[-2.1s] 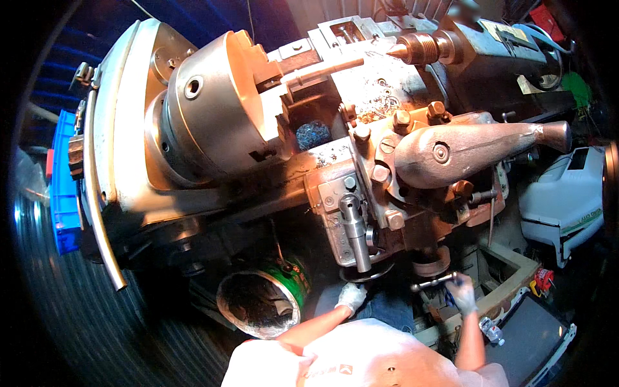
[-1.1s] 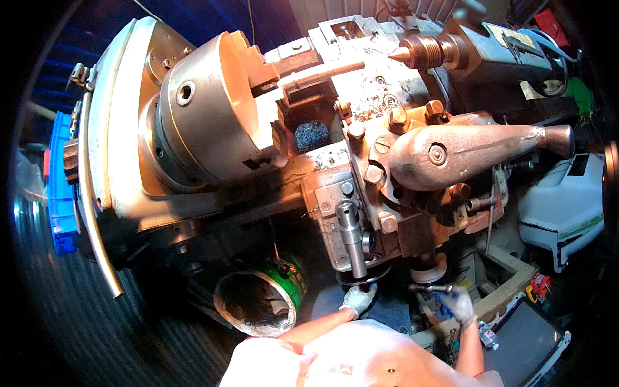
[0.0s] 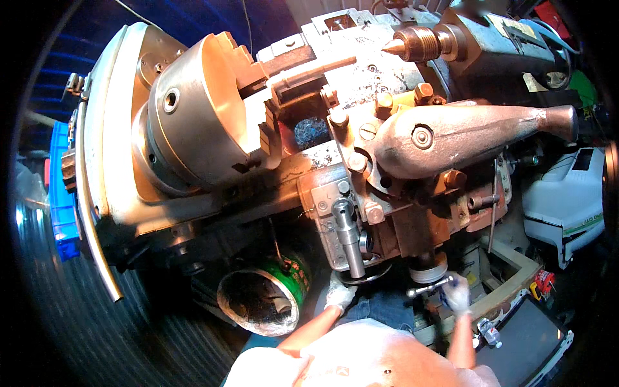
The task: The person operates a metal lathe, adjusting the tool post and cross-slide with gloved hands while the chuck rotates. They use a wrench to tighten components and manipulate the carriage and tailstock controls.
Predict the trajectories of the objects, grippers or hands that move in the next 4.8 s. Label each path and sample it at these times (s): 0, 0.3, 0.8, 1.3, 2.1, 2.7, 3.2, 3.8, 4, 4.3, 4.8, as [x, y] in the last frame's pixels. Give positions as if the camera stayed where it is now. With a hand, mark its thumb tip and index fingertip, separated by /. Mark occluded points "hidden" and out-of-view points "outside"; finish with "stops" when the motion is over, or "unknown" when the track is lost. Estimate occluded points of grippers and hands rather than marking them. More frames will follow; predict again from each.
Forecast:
left hand: [358, 278]/[345, 268] [356, 280]/[349, 271] [352, 277]/[348, 274] [364, 280]/[360, 273] [357, 272]/[364, 269] [354, 268]/[362, 267] [362, 281]/[364, 277] [355, 275]/[362, 271] [351, 269]/[359, 266] stops
right hand: [441, 281]/[438, 278] [425, 301]/[425, 303] [430, 282]/[426, 286] [412, 287]/[413, 288] [423, 310]/[418, 309] [412, 291]/[414, 285] [409, 290]/[414, 284] [420, 294]/[422, 293] [423, 293]/[419, 292] [427, 292]/[411, 305] [421, 292]/[411, 303]

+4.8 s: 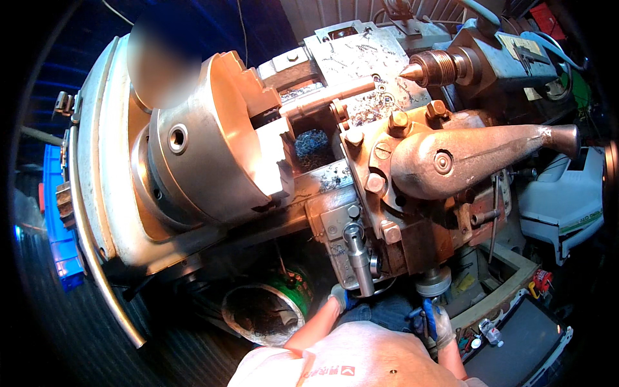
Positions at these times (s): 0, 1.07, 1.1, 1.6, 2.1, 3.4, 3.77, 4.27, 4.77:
cross-slide crank handle: [428, 306] [438, 296] [437, 295] [439, 292] [430, 293] [444, 282] [444, 277] [442, 281] [441, 281]
thin spindle control lever: [283, 264] [283, 264] [283, 264] [283, 264] [283, 263] [278, 280] stops
left hand: [354, 278]/[361, 276] [347, 277]/[350, 284] [347, 277]/[349, 284] [336, 276]/[340, 279] [289, 262]/[284, 269] [234, 269]/[235, 264] [190, 281]/[190, 275] [207, 277]/[208, 270] [219, 282]/[219, 273]
right hand: [427, 302]/[418, 313] [441, 304]/[435, 294] [441, 303]/[436, 294] [434, 298]/[440, 298] [415, 304]/[442, 283] [429, 290]/[447, 270] [430, 285]/[448, 267] [427, 287]/[452, 270] [426, 288]/[452, 270]

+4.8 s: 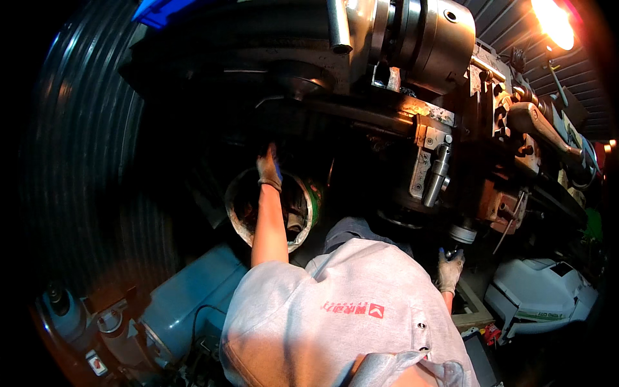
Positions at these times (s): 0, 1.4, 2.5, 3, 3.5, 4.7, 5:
cross-slide crank handle: [452, 253] [450, 256] [451, 252] [451, 253] [450, 252] [465, 254] [465, 254]
carriage handwheel: [400, 219] [400, 219] [400, 219] [400, 219] [400, 219] [387, 219] [394, 218]
thin spindle control lever: [331, 173] [333, 169] [329, 159] [330, 158] [320, 171] [340, 169] [340, 169]
left hand: [271, 143]/[274, 138] [328, 175]/[326, 183] [327, 154]/[328, 163] [325, 153]/[326, 164] [321, 173]/[315, 175] [358, 214]/[357, 208] [367, 212]/[363, 207]
right hand: [441, 251]/[462, 250] [436, 252]/[456, 254] [435, 250]/[456, 248] [435, 250]/[455, 250] [431, 250]/[454, 250] [469, 257]/[470, 247] [489, 268]/[485, 254]

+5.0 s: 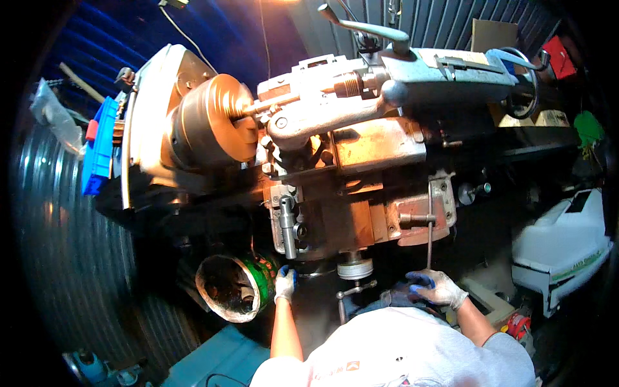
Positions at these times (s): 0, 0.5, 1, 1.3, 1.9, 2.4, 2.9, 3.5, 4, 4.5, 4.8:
carriage handwheel: [311, 270] [300, 277] [309, 273] [323, 274] hidden hidden hidden hidden hidden hidden hidden
tailstock handwheel: [520, 89] [520, 89] [520, 89] [520, 89] [494, 83] [498, 86] [495, 90] [495, 90] [495, 90] [502, 88] [503, 89]
tailstock locking lever: [369, 28] [369, 28] [369, 28] [369, 28] [369, 28] [327, 38] [343, 20] [351, 16] [356, 19] [361, 17] [363, 15]
left hand: [291, 271]/[289, 267] [281, 289]/[279, 286] [290, 267]/[286, 259] [313, 273]/[302, 263] [453, 88]/[438, 80] [343, 28]/[327, 41] [357, 25]/[332, 28] [364, 22]/[338, 26] [368, 25]/[342, 26] [374, 26]/[351, 24] [376, 27]/[353, 26]
right hand: [413, 292]/[410, 276] [465, 252]/[456, 238] [515, 183]/[506, 172] [543, 121]/[537, 109] [520, 92]/[515, 81] [522, 92]/[515, 81] [507, 109]/[501, 111] [504, 66]/[498, 62] [504, 84]/[497, 80] [518, 86]/[510, 80] [510, 88]/[502, 82]

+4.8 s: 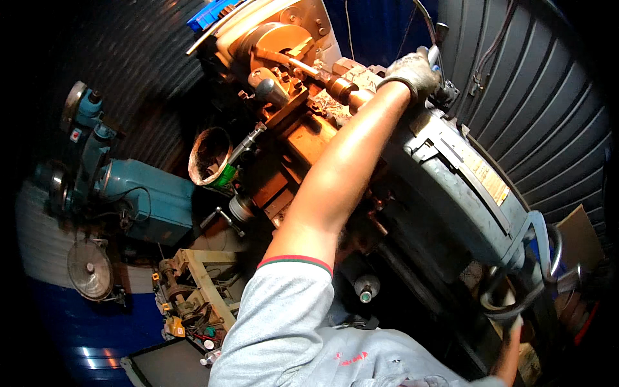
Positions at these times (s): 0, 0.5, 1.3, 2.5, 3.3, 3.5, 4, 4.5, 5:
tailstock locking lever: [433, 55] [435, 55] [436, 55] [438, 53] [439, 56] [438, 51] [436, 55] [437, 75] [448, 96]
left hand: [436, 73]/[421, 60] [439, 74]/[425, 59] [443, 72]/[429, 60] [443, 75]/[429, 61] [443, 71]/[430, 57] [443, 71]/[429, 57] [468, 48]/[457, 47] [511, 77]/[488, 68] [519, 124]/[498, 107]
right hand: [523, 277]/[525, 264] [540, 279]/[543, 265] [536, 287]/[541, 271] [498, 299]/[507, 284] [494, 302]/[492, 298] [499, 296]/[511, 290] [512, 311]/[502, 309] [514, 291]/[495, 293] [523, 296]/[507, 287]

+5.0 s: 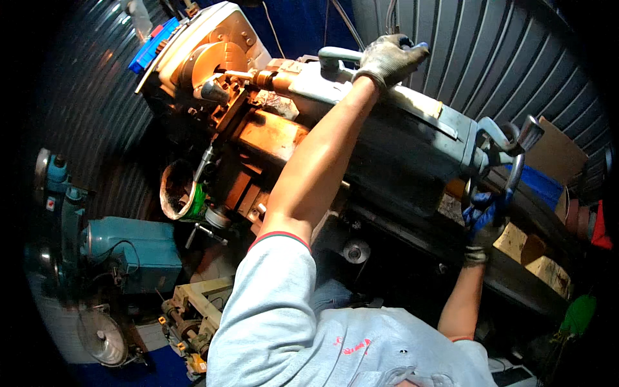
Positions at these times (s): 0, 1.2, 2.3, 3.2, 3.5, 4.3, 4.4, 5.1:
carriage handwheel: hidden [217, 214] [217, 214] [217, 214] [217, 214] [215, 216] [218, 220] [226, 233]
thin spindle control lever: hidden hidden [213, 174] [196, 158] [196, 162] [197, 168] stops
tailstock handwheel: [496, 174] [473, 162] stops
left hand: [424, 50]/[404, 47] [184, 215]/[186, 214] [221, 182]/[215, 179] [206, 161]/[205, 165] [204, 168]/[203, 168] [212, 206]/[213, 209] [213, 221]/[216, 217] [228, 226]/[232, 230]
right hand: [505, 197]/[485, 196] [540, 192]/[528, 178] [451, 301]/[464, 293] [274, 322]/[277, 324] [237, 284]/[242, 282] [213, 253]/[218, 256] [210, 250]/[214, 255] [207, 249]/[229, 259]

